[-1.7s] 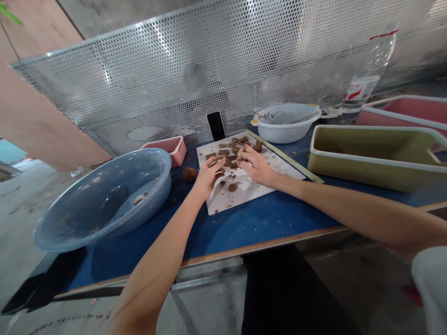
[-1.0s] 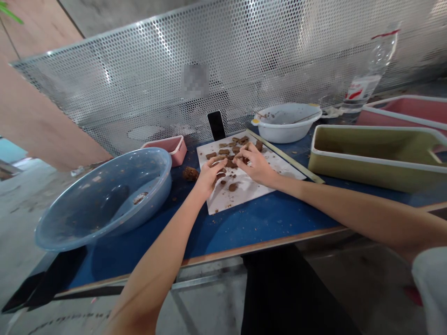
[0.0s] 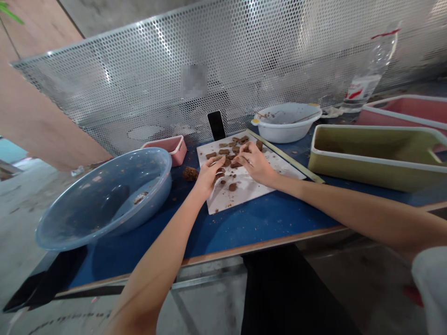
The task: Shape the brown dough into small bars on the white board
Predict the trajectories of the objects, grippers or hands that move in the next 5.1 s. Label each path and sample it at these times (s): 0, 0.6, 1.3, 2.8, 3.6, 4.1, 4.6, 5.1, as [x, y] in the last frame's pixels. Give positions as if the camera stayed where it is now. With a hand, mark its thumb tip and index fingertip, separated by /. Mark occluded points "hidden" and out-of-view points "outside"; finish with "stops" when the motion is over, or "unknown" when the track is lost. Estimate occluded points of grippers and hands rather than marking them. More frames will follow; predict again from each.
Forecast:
left hand: [229, 158]/[224, 159] [229, 158]/[225, 159] [230, 159]/[226, 161] [233, 161]/[227, 156] [233, 164]/[225, 156] stops
right hand: [236, 156]/[233, 164] [235, 160]/[228, 160] [235, 159]/[236, 164] [229, 171]/[225, 162] stops

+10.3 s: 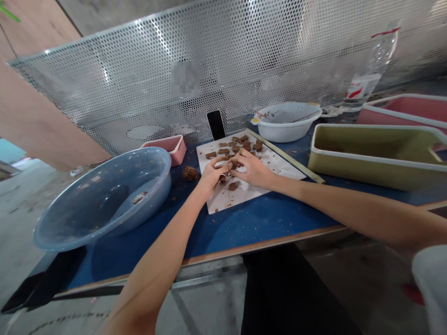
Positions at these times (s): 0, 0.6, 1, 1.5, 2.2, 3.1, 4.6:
short brown dough piece: [228, 166] [227, 166] [225, 166] [244, 179] hidden hidden [245, 175]
rough brown dough lump: [222, 179] [222, 179] [218, 175] [216, 174] [207, 166] [205, 165] [194, 195]
left hand: [237, 166]/[229, 159] [234, 161]/[229, 160] [223, 161]/[223, 158] [219, 161]/[221, 159] [204, 156]/[208, 158] [202, 156]/[206, 158] [229, 163]/[232, 166]
right hand: [229, 171]/[227, 165] [229, 171]/[228, 165] [228, 168]/[230, 168] [242, 186]/[244, 179] [225, 169]/[223, 157] [223, 178]/[212, 165] [243, 179]/[242, 174]

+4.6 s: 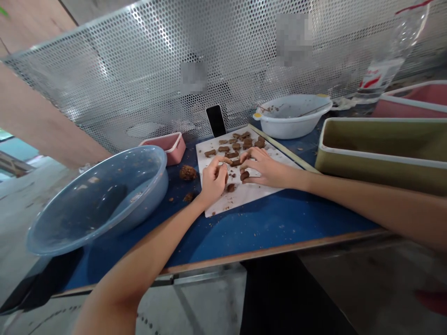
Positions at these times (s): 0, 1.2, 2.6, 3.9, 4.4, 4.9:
left hand: [227, 163]/[230, 166] [238, 166]/[239, 171] [241, 170]/[239, 175] [242, 172]/[239, 180] [242, 172]/[239, 179] [242, 172]/[241, 176]
right hand: [242, 180]/[242, 174] [242, 175]/[236, 164] [241, 179]/[234, 167] [241, 180]/[240, 169] [243, 179]/[236, 168] [242, 182]/[234, 166]

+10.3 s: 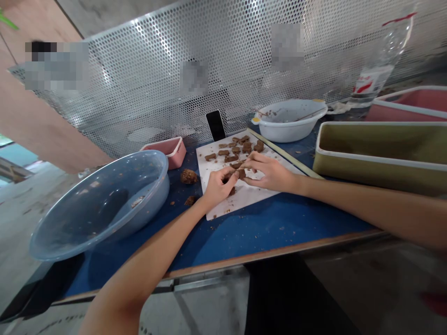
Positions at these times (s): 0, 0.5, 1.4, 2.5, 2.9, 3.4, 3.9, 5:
left hand: [241, 171]/[238, 181] [241, 173]/[240, 181] [243, 175]/[244, 169] [244, 174]/[241, 170] [243, 172]/[239, 170] [244, 173]/[240, 166] [242, 171]/[241, 168] [240, 169]/[240, 171]
right hand: [243, 178]/[237, 171] [243, 178]/[239, 170] [247, 172]/[238, 168] [245, 173]/[240, 167] [244, 171]/[240, 168] [245, 169]/[239, 166] [245, 171]/[236, 164] [243, 176]/[236, 167]

